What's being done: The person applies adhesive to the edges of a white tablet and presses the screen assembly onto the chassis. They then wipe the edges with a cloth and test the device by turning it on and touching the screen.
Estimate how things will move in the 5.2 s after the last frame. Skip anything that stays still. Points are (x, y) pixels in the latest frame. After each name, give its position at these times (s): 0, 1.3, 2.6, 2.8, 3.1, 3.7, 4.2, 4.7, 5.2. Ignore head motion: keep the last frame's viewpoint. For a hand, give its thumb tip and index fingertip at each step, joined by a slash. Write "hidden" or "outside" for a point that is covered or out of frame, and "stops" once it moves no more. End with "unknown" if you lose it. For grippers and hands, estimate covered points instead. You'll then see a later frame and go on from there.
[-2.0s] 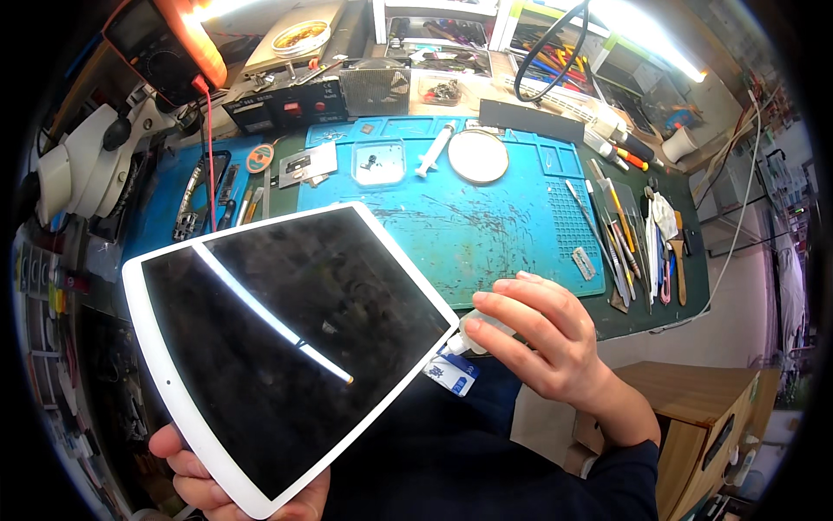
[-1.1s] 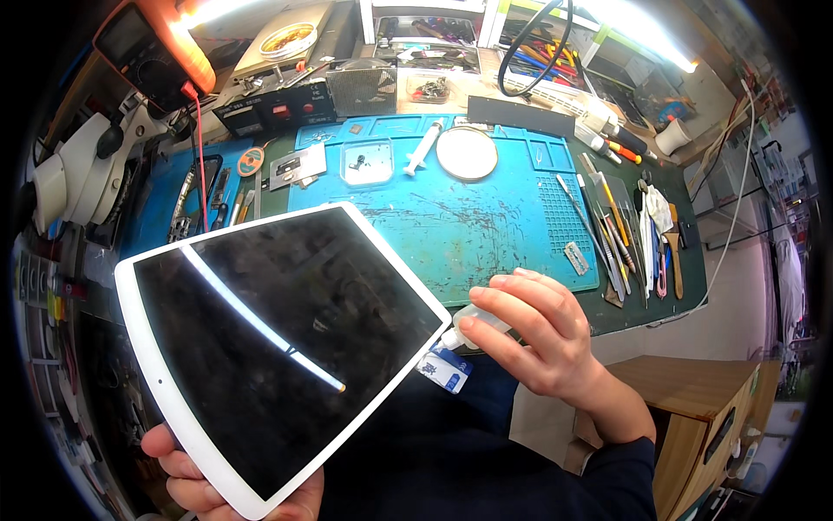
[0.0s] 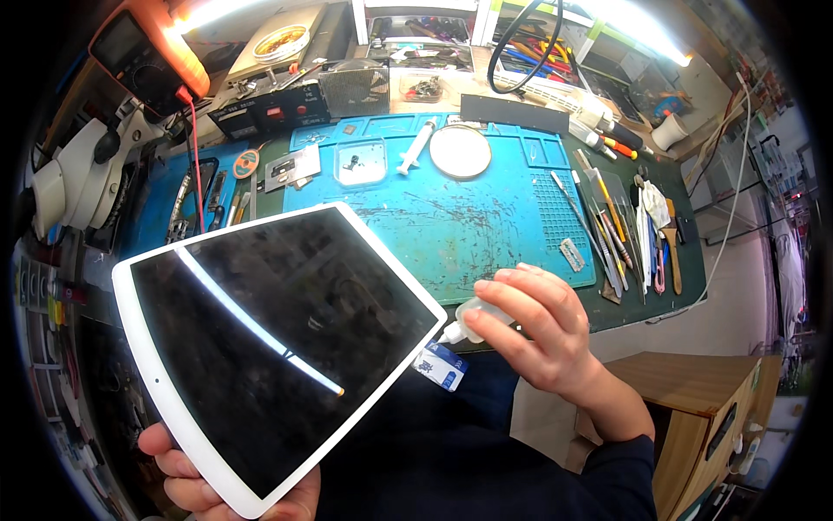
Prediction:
white tablet: (269, 337) (360, 294) (340, 283) (329, 287) (298, 297) (280, 300) (338, 303) (354, 294) (343, 290)
small translucent squeeze bottle: (479, 318) (546, 221) stops
blue and white plastic pry card: (440, 366) (457, 343) (439, 424) (433, 466) (412, 491) outside (524, 334) (461, 331) (462, 334)
left hand: outside/(241, 490) (310, 483)/(206, 434) (278, 488)/(232, 427) (299, 478)/(243, 422) (300, 453)/(209, 422) (344, 435)/(258, 413) (362, 406)/(265, 419) (332, 439)/(218, 425) (314, 441)/(197, 418)
right hand: (486, 320)/(476, 308) (445, 338)/(453, 329) (427, 393)/(436, 367) (419, 411)/(428, 393) (412, 425)/(415, 417) (387, 472)/outside (497, 324)/(511, 322) (459, 329)/(463, 321) (460, 330)/(465, 322)

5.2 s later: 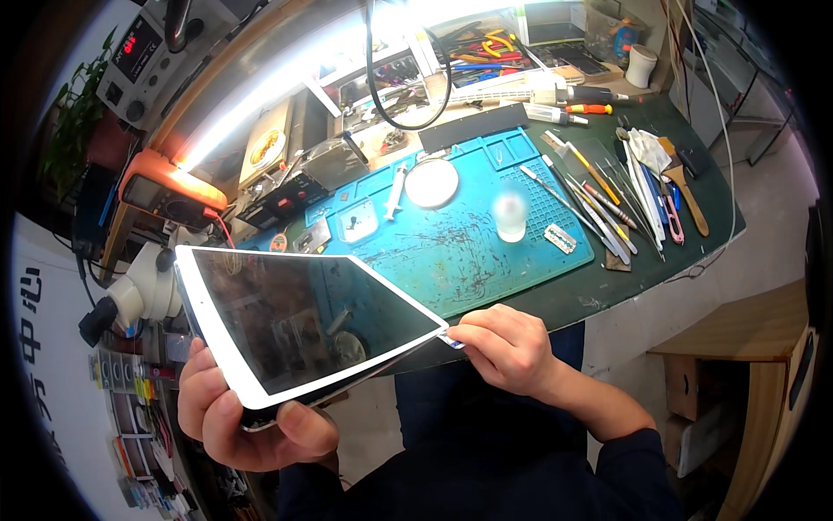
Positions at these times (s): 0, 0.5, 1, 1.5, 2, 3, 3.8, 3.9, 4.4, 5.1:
white tablet: (294, 319) (294, 319) (293, 320) (293, 323) (294, 334) (251, 327) (246, 277) (248, 297) (250, 256) (314, 249)
blue and white plastic pry card: (452, 340) (452, 341) (456, 334) (456, 332) (555, 208) (564, 169) stops
left hand: (289, 406)/(223, 383) (292, 409)/(220, 386) (293, 405)/(227, 384) (293, 406)/(228, 382) (290, 426)/(230, 410) (326, 438)/(260, 401) (227, 368)/(200, 313) (208, 368)/(189, 315) (171, 302)/(171, 266) (187, 259)/(204, 237)
right hand: (465, 338)/(459, 329) (465, 337)/(457, 329) (480, 334)/(468, 324) (476, 333)/(465, 326) (549, 233)/(571, 189) (333, 398)/(287, 343) (268, 360)/(249, 313) (273, 286)/(261, 241) (305, 202)/(298, 175) (405, 250)/(410, 235)

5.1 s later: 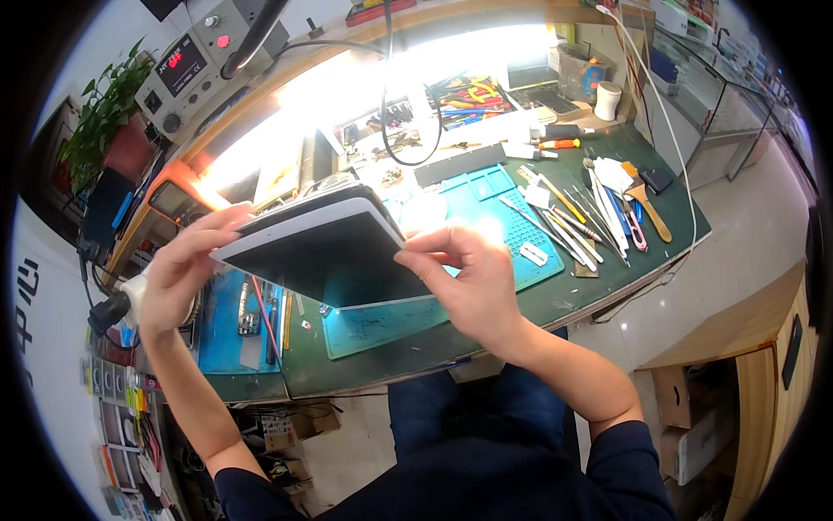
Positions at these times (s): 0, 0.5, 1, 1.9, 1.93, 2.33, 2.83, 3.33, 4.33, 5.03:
white tablet: (332, 254) (340, 249) (389, 262) (385, 252) (383, 254) (386, 259) (369, 257) (367, 258) (357, 261) (373, 263)
blue and white plastic pry card: (538, 197) (538, 197) (538, 197) (524, 176) (523, 176) (453, 296) (438, 305) (434, 305) (440, 275) (442, 308)
left hand: (215, 258)/(235, 240) (389, 219)/(311, 198) (352, 236)/(302, 213) (342, 232)/(313, 198) (341, 234)/(309, 200) (334, 252)/(293, 214) (344, 280)/(279, 236) (353, 280)/(268, 250) (355, 279)/(289, 242) (344, 283)/(280, 238)
right hand: (405, 256)/(409, 244) (401, 254)/(400, 242) (564, 228)/(567, 222) (529, 188)/(534, 185) (530, 190)/(536, 186) (460, 304)/(461, 290) (445, 310)/(447, 294) (437, 313)/(440, 293) (444, 276)/(449, 255) (450, 314)/(451, 299)

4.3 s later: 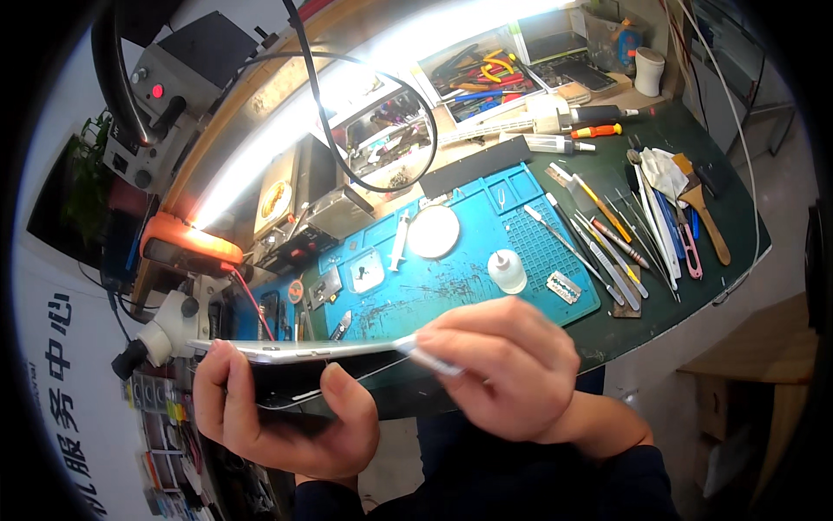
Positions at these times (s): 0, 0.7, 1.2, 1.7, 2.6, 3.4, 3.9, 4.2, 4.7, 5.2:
white tablet: (312, 361) (337, 355) (333, 355) (333, 354) (332, 367) (297, 331) (291, 322) (329, 291) (324, 282) (428, 381)
small translucent squeeze bottle: (506, 272) (506, 272) (506, 272) (506, 272) (506, 272) (610, 125) (601, 145) stops
blue and white plastic pry card: (427, 354) (453, 352) (452, 353) (454, 350) (573, 262) stops
left hand: (314, 379)/(229, 356) (303, 384)/(218, 354) (299, 387)/(209, 357) (306, 385)/(205, 354) (309, 394)/(223, 332) (315, 351)/(241, 269) (234, 284)/(242, 247) (265, 275)/(248, 236) (254, 278)/(244, 261) (388, 432)/(397, 429)
right hand: (434, 353)/(433, 339) (462, 360)/(461, 347) (462, 361)/(460, 349) (468, 353)/(469, 350) (550, 273)/(572, 212) (599, 137)/(608, 98) (583, 168)/(595, 132) (428, 328)/(435, 283) (437, 297)/(431, 255) (402, 320)/(404, 296)

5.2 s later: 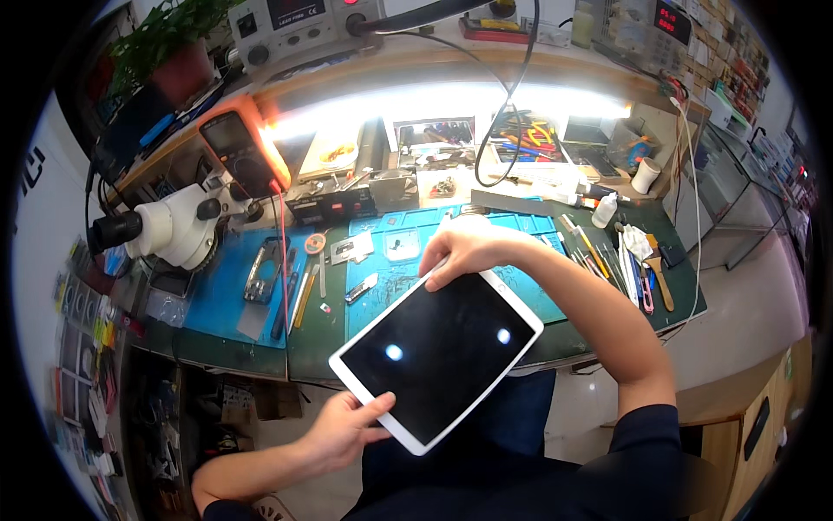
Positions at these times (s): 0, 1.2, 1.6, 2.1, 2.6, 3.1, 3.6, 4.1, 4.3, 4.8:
white tablet: (437, 352) (410, 361) (405, 365) stops
small translucent squeeze bottle: (604, 211) (604, 211) (605, 210) (601, 212) (540, 303) (532, 308) (531, 307) (529, 294) (521, 296) (513, 294)
left hand: (388, 396)/(392, 397) (358, 410)/(362, 417) (352, 416)/(352, 420) (348, 418)/(349, 425) stops
right hand: (430, 292)/(426, 277) (578, 250)/(585, 225) (587, 212)/(613, 187) (591, 223)/(601, 192) (548, 309)/(525, 296) (544, 312)/(522, 307) (540, 313)/(520, 308) (539, 300)/(520, 288) (535, 300)/(514, 289) (528, 296)/(504, 289)

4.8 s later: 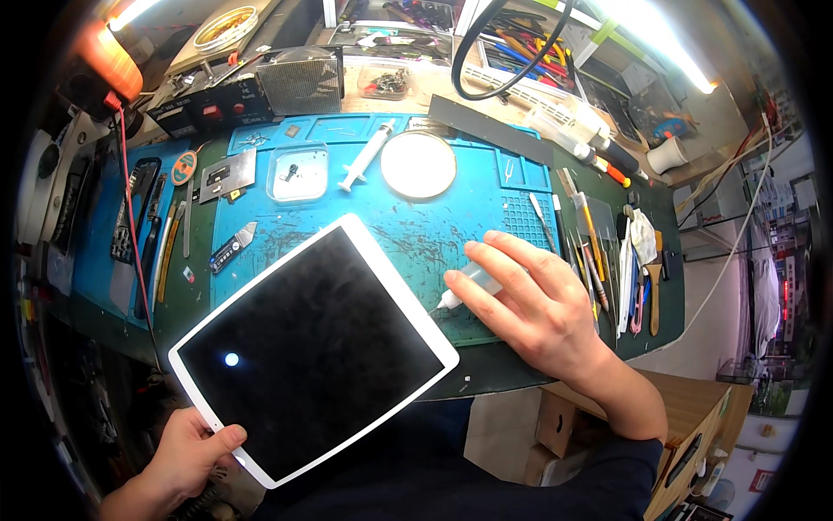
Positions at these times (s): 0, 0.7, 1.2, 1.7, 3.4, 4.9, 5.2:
small translucent squeeze bottle: (472, 284) (457, 238) (431, 217) (426, 218) (448, 242) (505, 270) (637, 195)
left hand: (240, 429)/(240, 431) (229, 420)/(234, 423) (212, 386)/(228, 394) (218, 395)/(229, 404) (231, 414)/(232, 412) (228, 415)/(230, 410) (204, 383)/(225, 392)
right hand: (493, 287)/(460, 277) (477, 250)/(449, 222) (458, 231)/(423, 203) (458, 232)/(411, 206) (473, 257)/(434, 229) (514, 280)/(504, 243) (631, 198)/(652, 176)

